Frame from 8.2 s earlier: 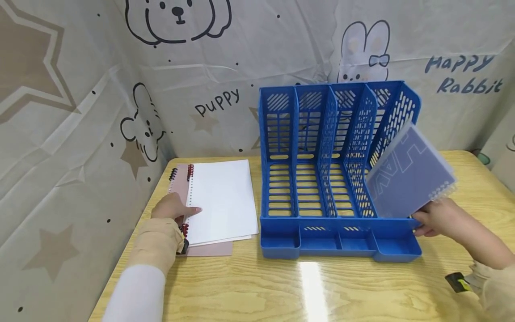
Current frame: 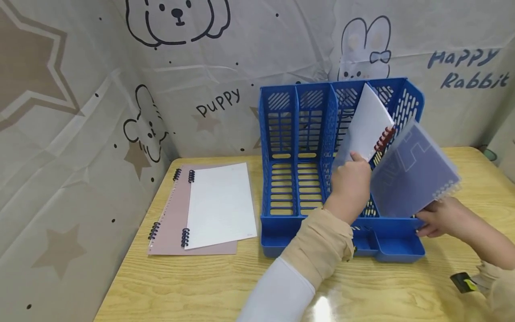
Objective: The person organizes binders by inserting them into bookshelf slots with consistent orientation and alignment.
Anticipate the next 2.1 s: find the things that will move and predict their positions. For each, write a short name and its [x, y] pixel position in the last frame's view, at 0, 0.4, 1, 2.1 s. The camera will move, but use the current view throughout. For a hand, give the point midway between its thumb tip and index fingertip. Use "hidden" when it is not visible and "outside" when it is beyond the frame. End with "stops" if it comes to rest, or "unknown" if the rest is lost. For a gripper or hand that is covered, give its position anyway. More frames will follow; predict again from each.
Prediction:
white binder with red rings: [365, 136] [372, 150] stops
left hand: [349, 163] [365, 176] [367, 187] [328, 177]

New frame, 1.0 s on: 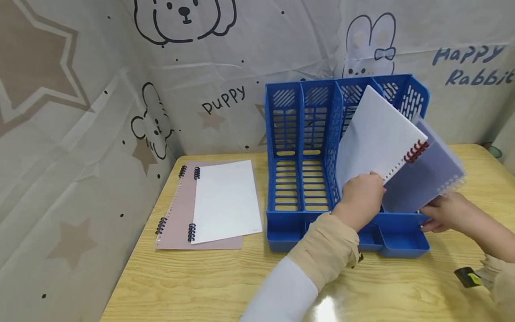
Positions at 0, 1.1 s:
left hand: [371, 184] [333, 174]

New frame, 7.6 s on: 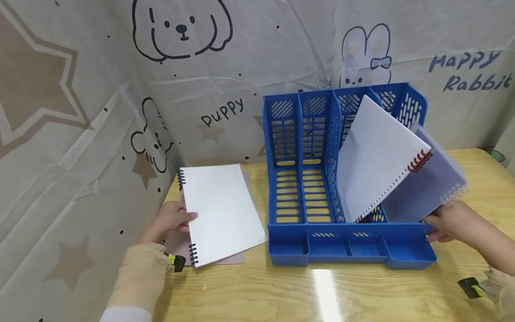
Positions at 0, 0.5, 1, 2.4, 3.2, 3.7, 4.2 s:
white binder with dark rings: [221, 213] [217, 207] [205, 204] [212, 169] [269, 163] [307, 152] [321, 139]
left hand: [193, 213] [187, 213] [182, 217] [202, 212] [257, 200] [290, 196] [309, 177]

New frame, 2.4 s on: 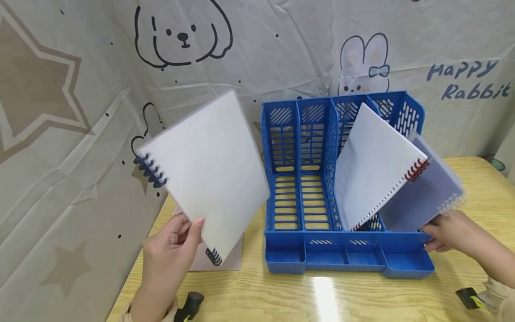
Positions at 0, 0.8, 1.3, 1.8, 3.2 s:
white binder with dark rings: [209, 174] [265, 169] [304, 159] [318, 147] [359, 144]
left hand: [199, 218] [254, 207] [287, 203] [305, 184] [354, 168]

